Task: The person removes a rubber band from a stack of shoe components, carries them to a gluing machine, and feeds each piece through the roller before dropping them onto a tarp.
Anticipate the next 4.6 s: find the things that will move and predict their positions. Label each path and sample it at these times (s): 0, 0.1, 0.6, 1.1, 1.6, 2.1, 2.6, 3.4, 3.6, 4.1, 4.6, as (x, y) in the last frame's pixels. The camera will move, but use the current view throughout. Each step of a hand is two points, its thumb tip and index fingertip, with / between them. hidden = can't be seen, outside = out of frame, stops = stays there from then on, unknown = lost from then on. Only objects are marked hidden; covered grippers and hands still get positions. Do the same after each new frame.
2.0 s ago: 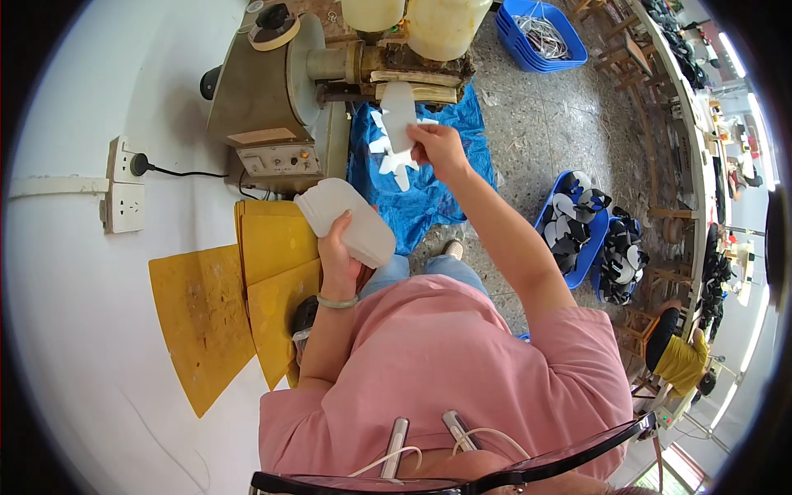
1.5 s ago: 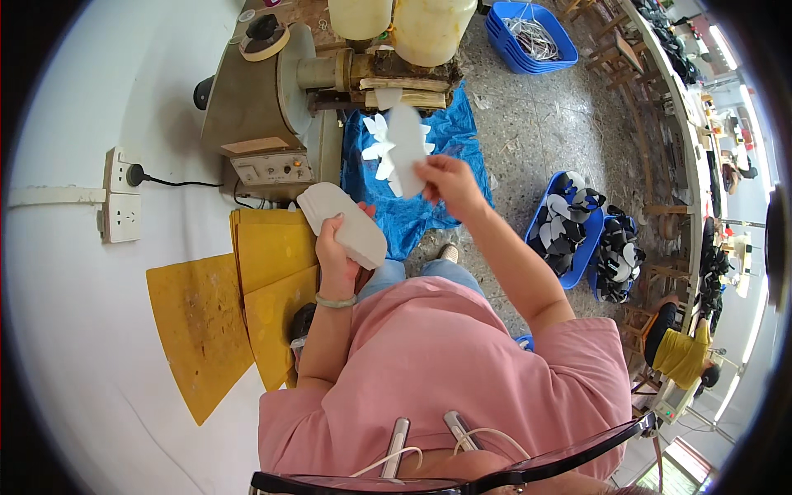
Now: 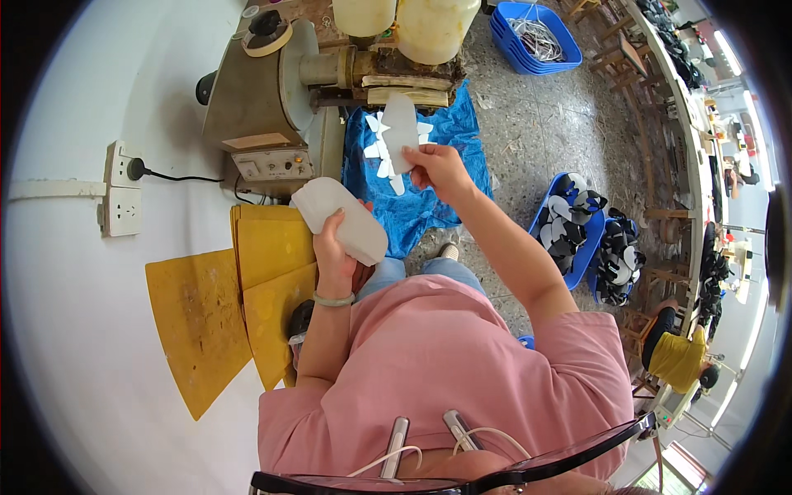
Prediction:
stack of white shoe pieces: (342, 220) (343, 220) (348, 221) (350, 224) (343, 217) (349, 229) (359, 195) (346, 228) (342, 245) (395, 246) (344, 205)
blue tarp: (421, 167) (421, 167) (421, 167) (421, 167) (421, 167) (421, 167) (421, 167) (409, 203) (407, 207) (423, 193) (423, 193)
white shoe piece: (400, 132) (395, 121) (389, 96) hidden hidden hidden hidden hidden hidden hidden hidden
white shoe piece: hidden hidden (386, 177) (424, 111) hidden hidden hidden hidden hidden hidden hidden
white shoe piece: hidden hidden hidden hidden (403, 142) (386, 107) hidden hidden hidden hidden hidden
left hand: (340, 213)/(348, 199) (343, 213)/(348, 199) (350, 214)/(350, 201) (358, 218)/(351, 202) (343, 211)/(353, 198) (361, 227)/(357, 224) (367, 206)/(352, 195) (340, 239)/(339, 227) (338, 257)/(334, 246) (402, 246)/(402, 240) (340, 206)/(339, 192)
right hand: (405, 150)/(405, 162) (400, 138)/(400, 151) (397, 204)/(400, 206) (420, 146)/(417, 154) (415, 154)/(412, 165) (439, 154)/(431, 167) (433, 240)/(437, 233) (429, 299)/(428, 299) (429, 311)/(428, 310) (411, 258)/(412, 247) (418, 157)/(414, 157)

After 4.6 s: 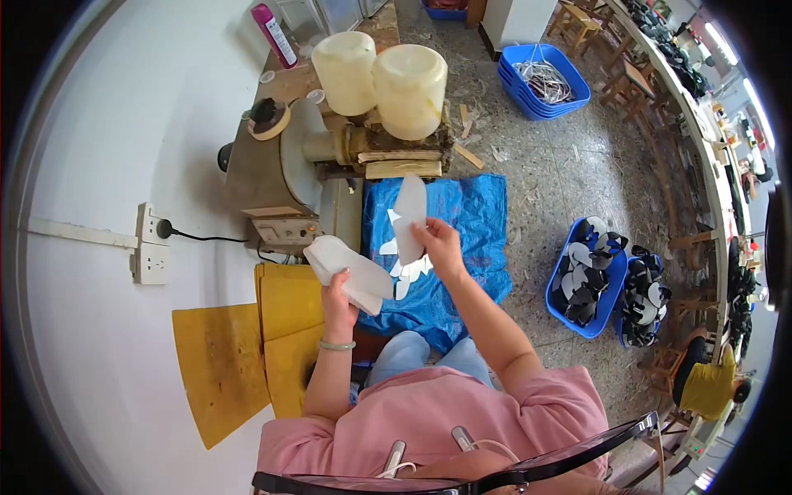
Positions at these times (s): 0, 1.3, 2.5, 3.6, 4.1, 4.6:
stack of white shoe pieces: (350, 272) (358, 239) (352, 249) (351, 261) (345, 266) (361, 268)
white shoe piece: hidden hidden hidden (376, 233) (421, 198) (419, 171)
left hand: (346, 274)/(346, 260) (353, 232)/(360, 225) (353, 243)/(351, 232) (346, 248)/(355, 239) (343, 256)/(349, 244) (363, 262)/(368, 253)
right hand: (416, 227)/(414, 226) (394, 231)/(397, 240) (403, 222)/(404, 232) (386, 262)/(393, 268) (425, 213)/(421, 221) (400, 268)/(408, 273)

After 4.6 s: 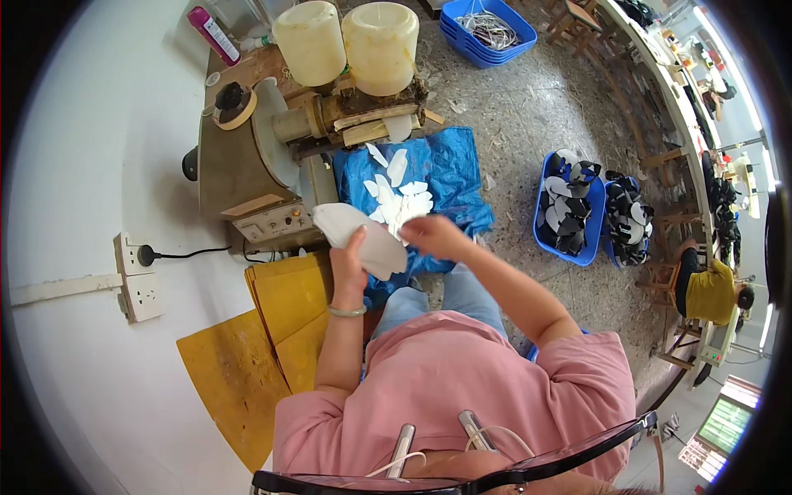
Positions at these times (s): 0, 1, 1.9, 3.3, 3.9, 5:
stack of white shoe pieces: (360, 239) (351, 252) (347, 253) (369, 265) (367, 258) (335, 205)
blue tarp: (415, 205) (415, 205) (415, 205) (415, 205) (415, 205) (400, 225)
left hand: (361, 231)/(364, 221) (347, 241)/(341, 232) (347, 244)/(346, 233) (361, 256)/(374, 248) (369, 253)/(369, 251) (340, 200)/(335, 203)
right hand: (402, 228)/(408, 232) (372, 201)/(382, 212) (418, 161)/(415, 167) (410, 153)/(407, 162) (476, 228)/(474, 234) (490, 219)/(490, 220)

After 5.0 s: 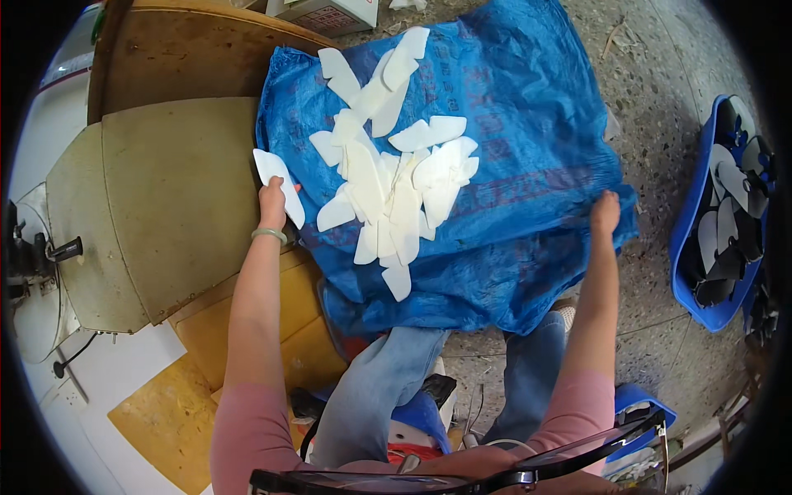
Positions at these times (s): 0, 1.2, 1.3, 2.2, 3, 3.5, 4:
stack of white shoe pieces: (278, 184) (288, 76) (258, 78) (111, 445) (82, 434) (80, 420) (85, 422)
blue tarp: (443, 179) (459, 162) (468, 182) stops
left hand: (281, 176)/(286, 175) (269, 95)/(271, 98) (270, 96)/(272, 103) (94, 440)/(99, 415) unknown
right hand: (604, 199)/(603, 198) (372, 309)/(375, 306) (387, 305)/(391, 304) unknown

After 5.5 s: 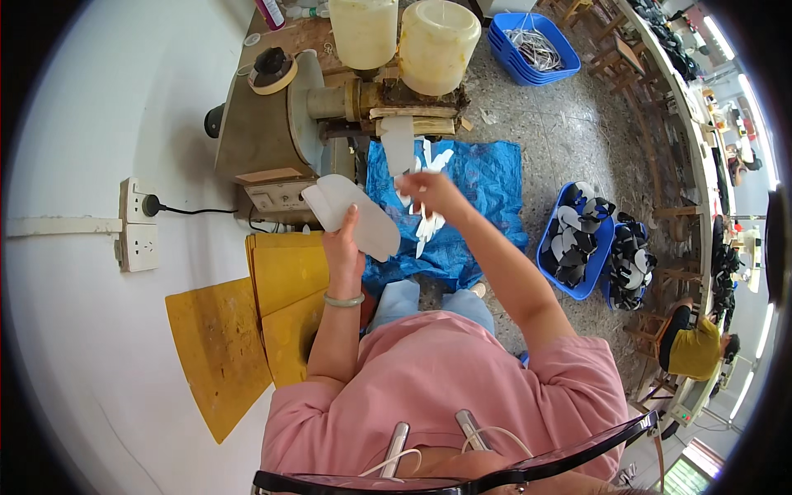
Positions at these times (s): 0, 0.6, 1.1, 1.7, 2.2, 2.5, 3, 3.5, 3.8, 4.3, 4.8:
white shoe piece: hidden (433, 149) (424, 126) hidden hidden hidden hidden hidden hidden hidden hidden
white shoe piece: hidden hidden (396, 168) (399, 127) hidden hidden hidden hidden hidden hidden hidden
white shoe piece: hidden hidden hidden (406, 187) (429, 141) hidden hidden hidden hidden hidden hidden
left hand: (352, 207)/(356, 202) (358, 206)/(366, 201) (338, 208)/(353, 199) (368, 209)/(383, 203) (380, 235)/(392, 235) (400, 268)/(402, 273) (471, 312)/(459, 313) (474, 310)/(467, 311) (520, 205)/(513, 210) (576, 86)/(569, 88) (613, 78)/(608, 79)
right hand: (399, 187)/(401, 195) (438, 165)/(434, 178) (413, 184)/(409, 193) (419, 206)/(416, 214) (449, 152)/(441, 166) (514, 260)/(513, 273) (591, 316)/(590, 320) (596, 282)/(593, 284) (607, 225)/(604, 229) (620, 160)/(622, 164) (642, 135)/(640, 138)

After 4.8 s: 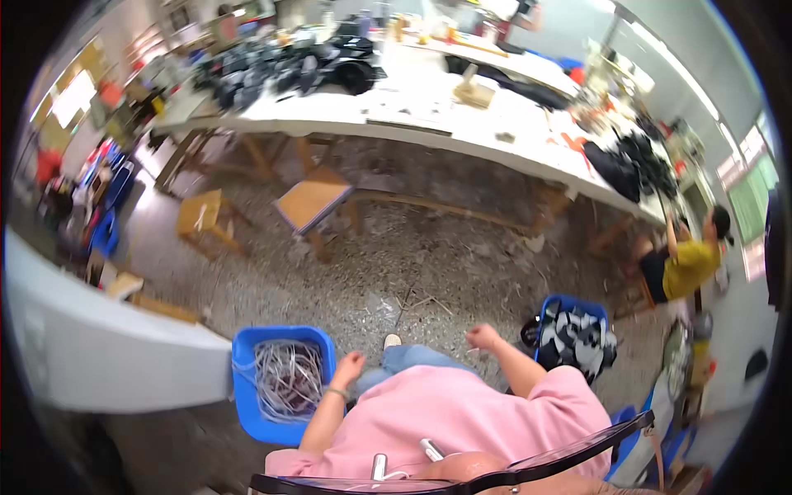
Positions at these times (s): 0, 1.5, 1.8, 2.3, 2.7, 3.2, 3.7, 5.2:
thick stack of white shoe pieces: hidden (487, 127) (520, 120) (560, 206) (495, 274) (436, 464) outside outside
rubber band: hidden (487, 128) (518, 120) (566, 194) (498, 294) (415, 471) outside outside
left hand: (363, 356)/(359, 353) (486, 127)/(486, 129) (515, 121)/(517, 123) (552, 194)/(566, 217) (515, 259)/(486, 298) (456, 457)/(424, 450) outside outside
right hand: (467, 338)/(469, 341) (511, 126)/(511, 126) (524, 121)/(526, 120) (556, 194)/(560, 200) (478, 307)/(489, 330) (369, 457)/(385, 463) outside outside

